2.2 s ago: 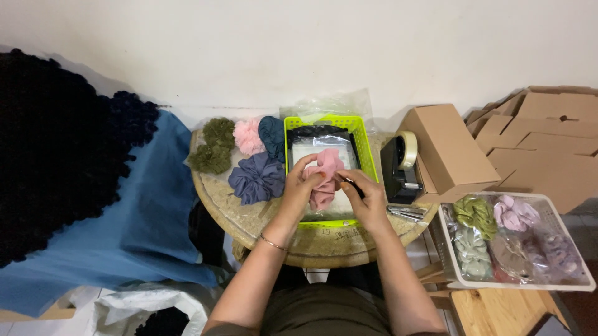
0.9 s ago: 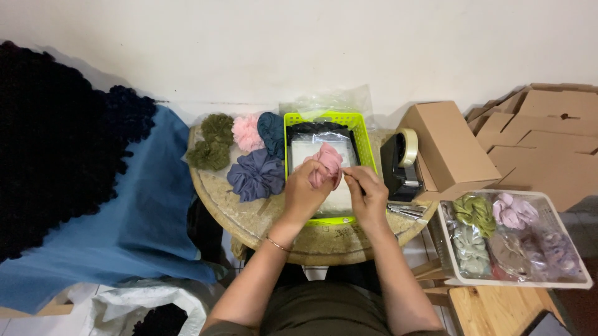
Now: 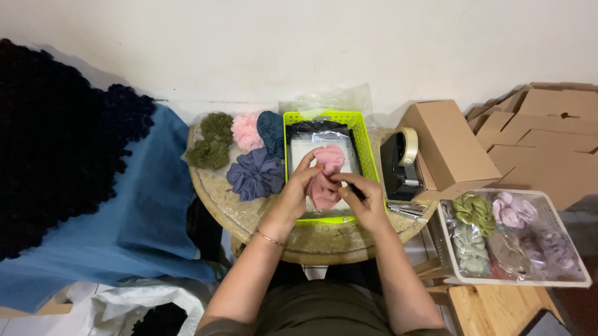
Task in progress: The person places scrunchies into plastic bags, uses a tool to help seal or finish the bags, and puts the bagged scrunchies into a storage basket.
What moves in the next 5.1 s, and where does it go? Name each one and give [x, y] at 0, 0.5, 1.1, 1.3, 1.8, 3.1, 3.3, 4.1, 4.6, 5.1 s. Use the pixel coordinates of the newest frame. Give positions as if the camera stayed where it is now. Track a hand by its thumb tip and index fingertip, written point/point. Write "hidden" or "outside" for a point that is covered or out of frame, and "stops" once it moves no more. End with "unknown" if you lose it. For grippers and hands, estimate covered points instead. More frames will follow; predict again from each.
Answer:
left hand: [324, 167]/[325, 147] [334, 185]/[321, 139] [338, 190]/[327, 141] [325, 172]/[318, 138] [328, 187]/[322, 143] [331, 182]/[327, 151] [331, 181]/[324, 148] [324, 176]/[319, 146] [333, 183]/[328, 145] [325, 186]/[323, 152]

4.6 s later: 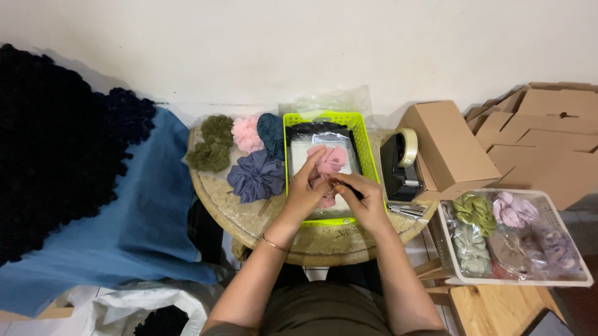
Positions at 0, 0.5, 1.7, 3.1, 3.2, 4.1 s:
left hand: [333, 184]/[328, 146] [325, 186]/[322, 153] [323, 183]/[324, 145] [324, 184]/[321, 146] [325, 187]/[323, 146] [322, 177]/[320, 148]
right hand: [336, 183]/[331, 176] [341, 178]/[336, 170] [335, 183]/[329, 175] [346, 179]/[342, 169] [339, 185]/[334, 174] [343, 182]/[342, 171]

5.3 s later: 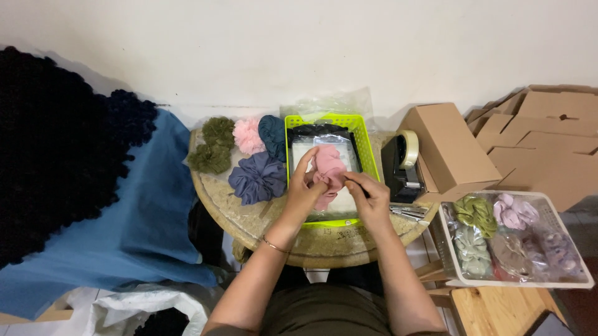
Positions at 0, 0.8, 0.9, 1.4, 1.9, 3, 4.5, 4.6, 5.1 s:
small black thread snips: [361, 189] [352, 198] [361, 194] [364, 192] [354, 196] stops
left hand: [326, 182]/[319, 145] [329, 182]/[315, 145] [324, 183]/[314, 147] [324, 191]/[319, 149] [323, 167]/[325, 142] [326, 177]/[319, 143] [331, 189]/[327, 151] stops
right hand: [347, 180]/[343, 173] [328, 200]/[329, 190] [346, 188]/[337, 176] [347, 181]/[342, 177] [336, 194]/[330, 185] [337, 190]/[331, 182] [338, 183]/[334, 169] [339, 183]/[336, 169] [336, 185]/[331, 181]

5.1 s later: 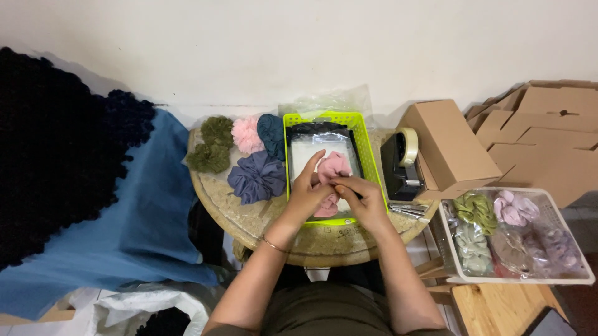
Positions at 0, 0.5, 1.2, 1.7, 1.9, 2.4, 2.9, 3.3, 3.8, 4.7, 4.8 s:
left hand: [331, 188]/[324, 153] [332, 189]/[329, 154] [330, 179]/[324, 156] [322, 168]/[317, 141] [326, 182]/[316, 141] [335, 187]/[323, 143] [326, 183]/[319, 146] [326, 178]/[319, 149] [328, 184]/[321, 147] [327, 182]/[320, 141] [329, 182]/[320, 141]

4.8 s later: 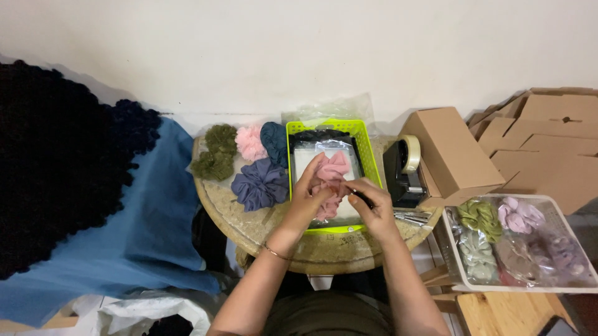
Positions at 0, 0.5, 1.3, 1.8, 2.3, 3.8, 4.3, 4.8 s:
left hand: [331, 189]/[323, 148] [332, 194]/[329, 155] [331, 198]/[332, 161] [326, 182]/[324, 152] [331, 196]/[329, 157] [332, 194]/[331, 159] [328, 191]/[328, 158] [330, 196]/[325, 155]

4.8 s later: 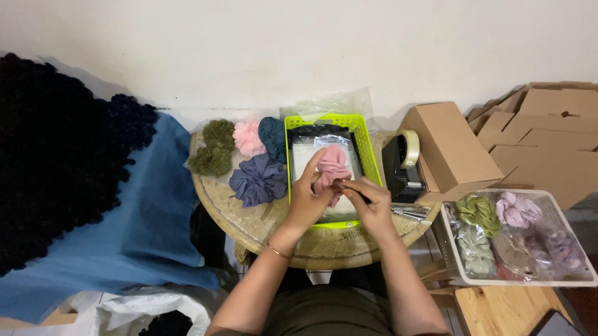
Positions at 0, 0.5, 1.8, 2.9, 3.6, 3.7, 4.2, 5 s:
left hand: [329, 191]/[324, 151] [327, 177]/[321, 150] [326, 192]/[326, 154] [325, 188]/[325, 154] [328, 182]/[331, 160] [329, 184]/[332, 159] [333, 188]/[336, 175] [336, 191]/[336, 172]

